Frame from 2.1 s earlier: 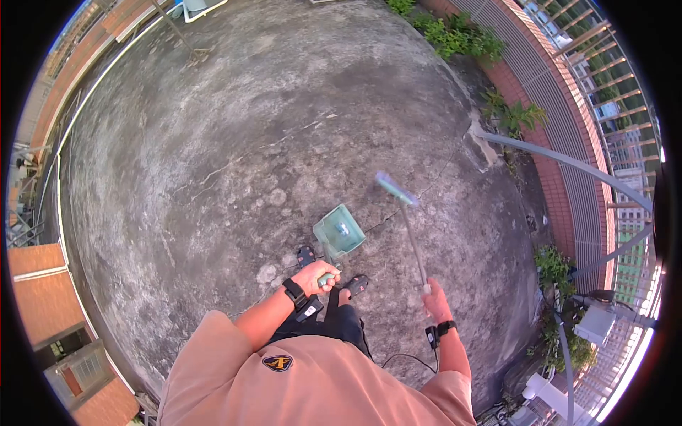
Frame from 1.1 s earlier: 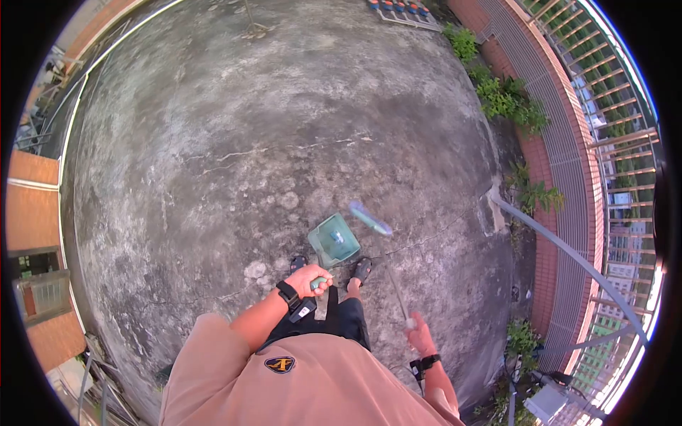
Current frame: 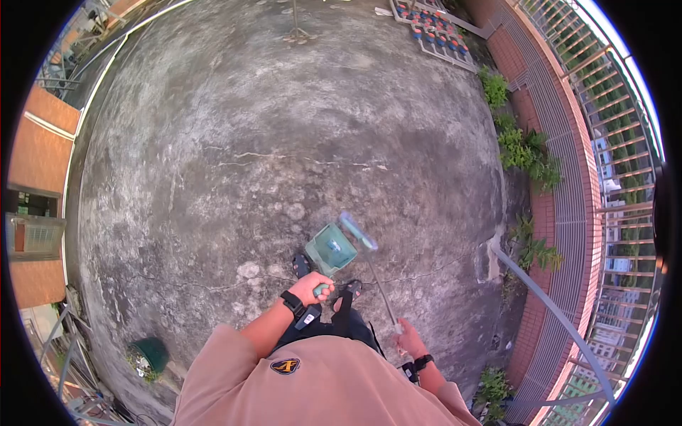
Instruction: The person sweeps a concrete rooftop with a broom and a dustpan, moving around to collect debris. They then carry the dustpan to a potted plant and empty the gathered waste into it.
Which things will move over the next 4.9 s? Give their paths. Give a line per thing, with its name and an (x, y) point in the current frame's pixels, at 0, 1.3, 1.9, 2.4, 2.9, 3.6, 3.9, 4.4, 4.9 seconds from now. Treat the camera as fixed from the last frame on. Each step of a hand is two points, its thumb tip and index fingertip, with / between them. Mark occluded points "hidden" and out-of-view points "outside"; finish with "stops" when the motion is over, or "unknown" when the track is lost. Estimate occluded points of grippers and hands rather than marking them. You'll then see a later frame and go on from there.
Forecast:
green long-handled dustpan: (330, 250) (320, 211) (404, 185) (403, 184) (397, 168) (396, 165) (414, 173) (485, 208) (495, 216)
broom with blue-green head: (359, 232) (347, 208) (463, 182) (401, 194) (462, 146) (388, 193) (427, 190) (517, 242) (482, 222)
left hand: (330, 281)/(329, 283) (316, 249)/(314, 253) (386, 219)/(384, 222) (381, 205)/(379, 210) (389, 198)/(387, 200) (384, 190)/(383, 193) (396, 192)/(394, 194) (460, 217)/(457, 221) (480, 220)/(479, 220)
right hand: (394, 338)/(398, 320) (391, 315)/(393, 305) (456, 241)/(455, 236) (429, 287)/(422, 279) (461, 207)/(460, 205) (409, 298)/(410, 291) (422, 293)/(424, 290) (488, 285)/(490, 284) (465, 297)/(461, 291)

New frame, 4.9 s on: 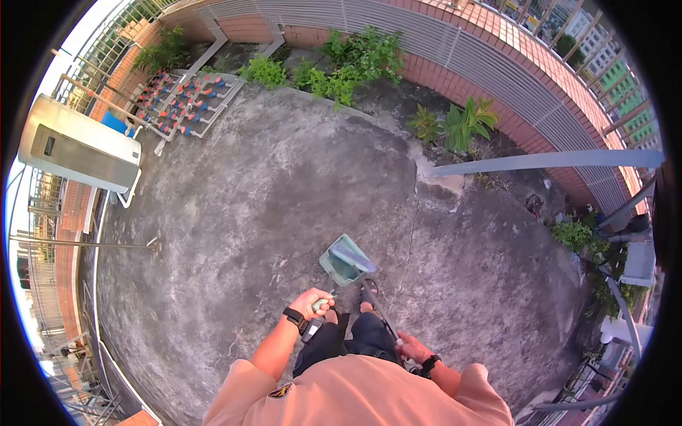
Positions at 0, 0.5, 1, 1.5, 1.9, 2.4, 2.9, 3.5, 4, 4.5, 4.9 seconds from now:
green long-handled dustpan: (343, 263) (300, 246) (257, 209) (265, 185) (277, 142) (272, 144) (248, 145) (230, 156) (227, 124) (234, 104) (227, 108)
broom with blue-green head: (353, 259) (335, 178) (298, 183) (280, 139) (301, 84) (286, 146) (260, 98) (246, 152) (234, 86) (252, 104) (235, 102)
left hand: (330, 298)/(328, 302) (299, 277)/(299, 280) (272, 231)/(271, 233) (265, 217)/(267, 221) (278, 170)/(280, 173) (275, 166)/(277, 169) (262, 160)/(262, 163) (243, 156)/(243, 159) (237, 139)/(240, 139) (240, 116)/(244, 115) (236, 116)/(239, 116)
right hand: (396, 350)/(398, 335) (384, 262)/(386, 251) (337, 262)/(341, 254) (345, 183)/(345, 180) (338, 123)/(339, 121) (367, 161)/(366, 163) (313, 114)/(314, 113) (307, 147)/(309, 149) (280, 83)/(280, 84) (309, 95)/(307, 99) (291, 78)/(290, 81)

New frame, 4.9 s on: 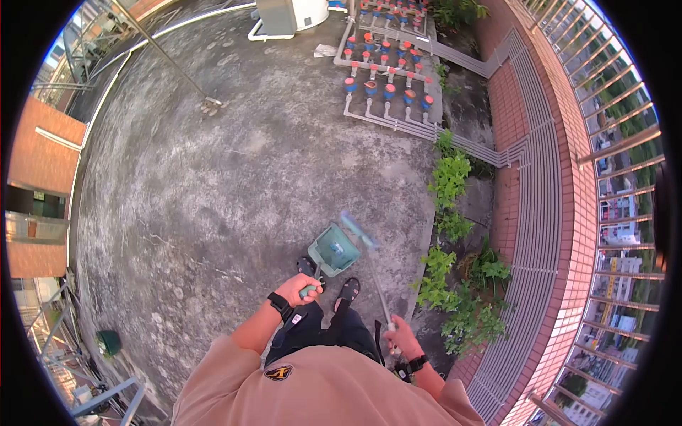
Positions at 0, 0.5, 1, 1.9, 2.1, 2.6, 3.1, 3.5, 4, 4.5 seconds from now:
green long-handled dustpan: (334, 250) (296, 223) (282, 220) (305, 212) (298, 220) (261, 226) (239, 243) (238, 241) (228, 213) (229, 228)
broom with blue-green head: (359, 231) (368, 183) (312, 215) (333, 211) (318, 213) (285, 141) (272, 234) (246, 198) (229, 148) (234, 215)
left hand: (318, 283)/(318, 287) (306, 254)/(305, 259) (300, 243)/(300, 247) (307, 251)/(310, 256) (303, 256)/(306, 261) (282, 252)/(283, 256) (261, 250)/(262, 253) (260, 256)/(262, 259) (249, 238)/(253, 239) (250, 242)/(253, 243)
right hand: (387, 334)/(392, 318) (377, 272)/(385, 253) (383, 303)/(386, 284) (420, 273)/(417, 267) (421, 266)/(413, 255) (351, 181)/(349, 174) (375, 263)/(367, 252) (343, 198)/(334, 189) (298, 162)/(293, 154) (316, 177)/(314, 178)

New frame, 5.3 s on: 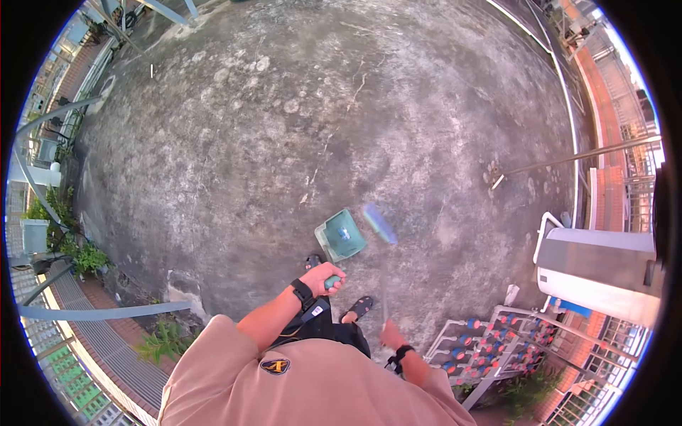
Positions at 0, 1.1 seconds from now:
green long-handled dustpan: (340, 236) (398, 185)
broom with blue-green head: (379, 225) (440, 155)
left hand: (344, 274)/(341, 276) (379, 219)/(383, 227)
right hand: (380, 335)/(384, 326) (439, 243)/(442, 235)

